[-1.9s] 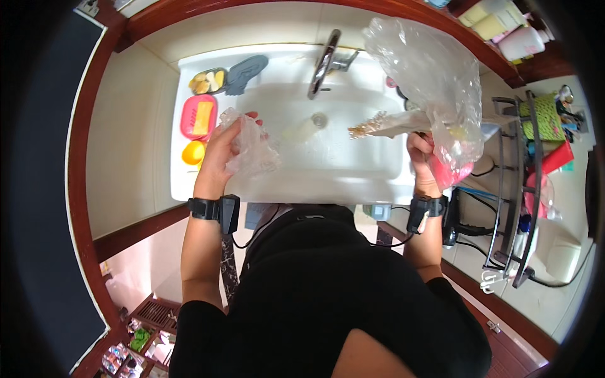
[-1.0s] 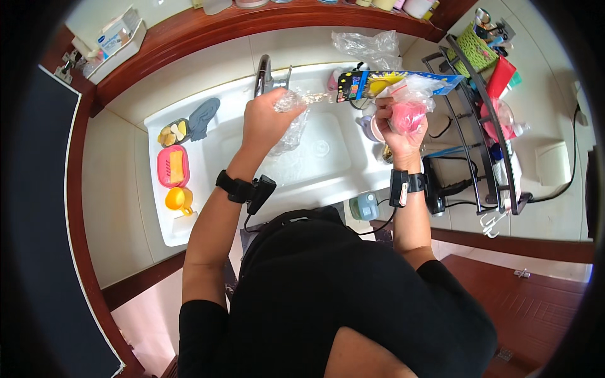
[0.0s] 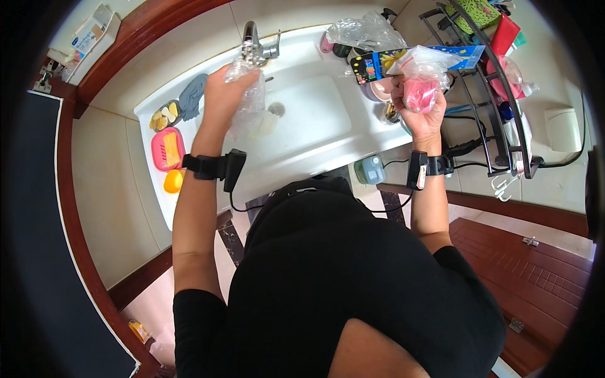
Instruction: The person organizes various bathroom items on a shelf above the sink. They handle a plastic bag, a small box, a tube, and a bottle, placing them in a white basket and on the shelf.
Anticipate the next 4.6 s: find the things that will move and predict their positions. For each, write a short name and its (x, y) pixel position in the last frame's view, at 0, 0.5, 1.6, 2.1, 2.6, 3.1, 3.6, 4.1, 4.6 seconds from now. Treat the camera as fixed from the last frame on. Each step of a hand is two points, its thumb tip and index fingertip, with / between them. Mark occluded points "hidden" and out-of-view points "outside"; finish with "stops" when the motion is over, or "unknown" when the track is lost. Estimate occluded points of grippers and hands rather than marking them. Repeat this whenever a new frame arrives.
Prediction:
small crumpled clear plastic bag: (246, 99) (243, 120) (388, 56) (364, 74) (320, 91) (311, 98) (320, 92) (313, 94) (316, 97)
large clear plastic bag: (367, 34) (357, 85) (395, 82) (418, 81) stops
blue and black card package: (411, 62) (412, 90) (434, 139) (434, 133) (416, 108) stops
small bag of pink items: (421, 93) (412, 122) (422, 164) (426, 159) (415, 129) (411, 129) (414, 137) (412, 129) (425, 137)
pearl and gold hair ornaments: (246, 66) (236, 85) (394, 36) (373, 52) (325, 60) (313, 68) (324, 74) (320, 75) (324, 79)
left hand: (257, 74)/(253, 71) (256, 92)/(261, 89) (409, 56)/(408, 49) (383, 67)/(379, 63) (338, 77)/(335, 73) (325, 81)/(321, 78) (322, 56)/(329, 58) (314, 62)/(324, 61) (318, 66)/(327, 66)
right hand: (435, 80)/(413, 69) (424, 111)/(408, 100) (421, 157)/(413, 155) (423, 148)/(416, 147) (408, 116)/(408, 117) (398, 126)/(419, 113) (414, 132)/(428, 127) (418, 137)/(429, 127) (432, 121)/(439, 118)

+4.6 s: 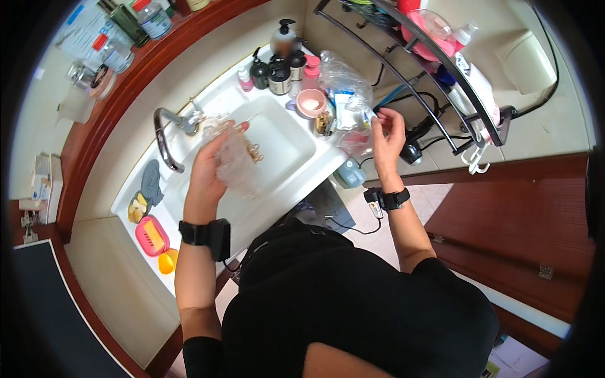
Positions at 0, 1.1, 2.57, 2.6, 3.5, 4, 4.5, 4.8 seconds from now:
small crumpled clear plastic bag: (236, 161) (219, 168) (203, 171) (203, 171) (199, 181) (188, 193) (184, 235) (183, 242)
pearl and gold hair ornaments: (236, 140) (243, 97) (221, 135) (220, 136) (269, 81) (259, 103) (263, 114) (248, 119)
left hand: (223, 132)/(236, 123) (213, 152)/(206, 134) (180, 154)/(188, 143) (183, 153)/(189, 142) (177, 183)/(179, 167) (175, 201)/(168, 186) (175, 236)/(165, 225) (169, 245)/(162, 236)
right hand: (372, 120)/(380, 112) (239, 112)/(234, 108) (216, 152)/(209, 136) (218, 153)/(209, 138) (266, 74)/(260, 66) (254, 105)/(239, 87) (267, 97)/(232, 100) (253, 110)/(222, 111)

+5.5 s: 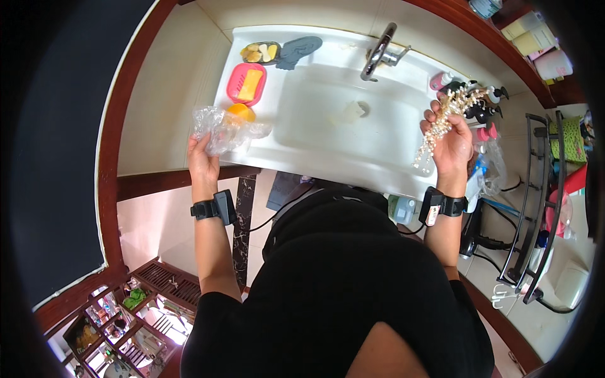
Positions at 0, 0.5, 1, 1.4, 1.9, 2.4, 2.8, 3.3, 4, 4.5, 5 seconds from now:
small crumpled clear plastic bag: (225, 130) (256, 136) (248, 135) stops
large clear plastic bag: (492, 161) (492, 161) (492, 161) (492, 161) (492, 161) (492, 161) (492, 161) (492, 161) (492, 161) (492, 155) (514, 159)
pearl and gold hair ornaments: (446, 115) (437, 115) (405, 118) (435, 107) (437, 92) (438, 85) (443, 99) (453, 103) (450, 106) (378, 87) (448, 116)
left hand: (209, 133)/(205, 125) (242, 148)/(230, 116) (376, 99)/(378, 96) (378, 83)/(378, 78) (410, 104)/(410, 92) (396, 88)/(402, 81) (395, 99)/(403, 93) (389, 107)/(386, 94) (433, 71)/(460, 91) (387, 65)/(389, 70) (458, 140)/(459, 124)
right hand: (451, 117)/(436, 94) (430, 112)/(431, 99) (403, 111)/(397, 100) (422, 115)/(422, 94) (438, 104)/(428, 79) (453, 106)/(445, 75) (454, 89)/(453, 78) (495, 103)/(485, 100) (451, 112)/(462, 106) (484, 167)/(497, 169) (532, 185)/(527, 181)

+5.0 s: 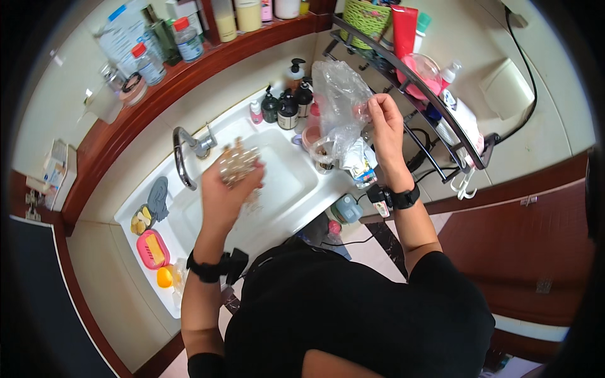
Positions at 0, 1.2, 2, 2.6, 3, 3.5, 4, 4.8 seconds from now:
large clear plastic bag: (338, 104) (221, 139) (223, 176) (210, 166) (184, 182) (159, 193) (149, 210) (162, 226)
pearl and gold hair ornaments: (238, 164) (174, 162) (207, 192) (191, 173) (194, 211) (152, 194) (141, 200) (158, 212)
left hand: (260, 170)/(255, 155) (188, 153)/(180, 148) (210, 200)/(201, 182) (188, 190)/(183, 173) (187, 185)/(184, 174) (139, 194)/(146, 178) (151, 204)/(142, 184) (144, 225)/(150, 203)
right hand: (371, 99)/(365, 103) (248, 157)/(245, 146) (213, 162)/(222, 149) (209, 134)/(211, 132) (200, 206)/(183, 196) (218, 218)/(197, 221) (173, 232)/(161, 209) (163, 273)/(152, 270)

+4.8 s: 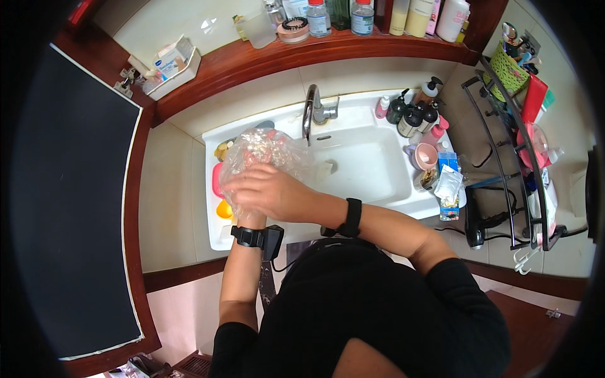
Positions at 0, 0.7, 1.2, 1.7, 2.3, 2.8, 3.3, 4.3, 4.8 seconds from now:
large clear plastic bag: (265, 163) (288, 138) (331, 139) (335, 138) (318, 176) (317, 165) (309, 169) (348, 175) (317, 187)
pearl and gold hair ornaments: (265, 148) (304, 141) (334, 136) (349, 126) (324, 150) (312, 175) (319, 175) (333, 175) (307, 194)
bandage box: (172, 60) (172, 60) (172, 60) (172, 60) (172, 60) (172, 60) (172, 60) (205, 58) (273, 154)
left hand: (245, 153)/(260, 137) (299, 147)/(301, 139) (321, 206)/(325, 194) (295, 192)/(306, 175) (308, 123)/(307, 112) (264, 118)/(268, 116) (296, 136)/(300, 130) (192, 72)/(190, 68) (258, 177)/(264, 167)
right hand: (247, 203)/(237, 195) (302, 133)/(294, 137) (348, 116)/(327, 117) (369, 115)/(350, 114) (342, 146)/(329, 150) (355, 149)/(342, 145) (303, 160)/(297, 145) (349, 126)/(340, 124) (294, 154)/(292, 160)

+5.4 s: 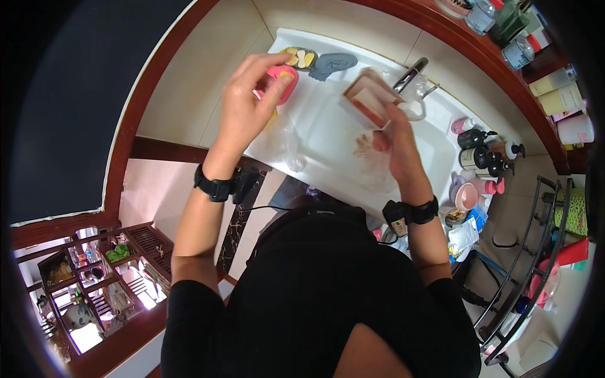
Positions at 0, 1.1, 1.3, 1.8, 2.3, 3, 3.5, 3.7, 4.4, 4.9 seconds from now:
large clear plastic bag: (375, 154) (408, 224) (413, 221) (406, 191) (392, 218) (402, 228) (400, 219) (398, 219) (402, 222) (403, 221)
pearl and gold hair ornaments: (364, 146) (401, 213) (404, 212) (395, 181) (383, 206) (396, 217) (394, 207) (393, 206) (397, 209) (398, 209)
bandage box: (372, 99) (418, 178) (416, 176) (397, 143) (395, 166) (415, 179) (410, 170) (410, 170) (414, 173) (415, 174)
left hand: (288, 80)/(289, 59) (300, 60)/(300, 52) (283, 132)/(282, 131) (280, 191)/(280, 187) (235, 35)/(237, 34) outside outside outside outside outside
right hand: (388, 105)/(379, 113) (437, 185)/(422, 179) (436, 177)/(422, 175) (415, 141)/(405, 144) (415, 173)/(402, 170) (431, 189)/(418, 183) (428, 180)/(415, 175) (428, 181)/(414, 176) stops

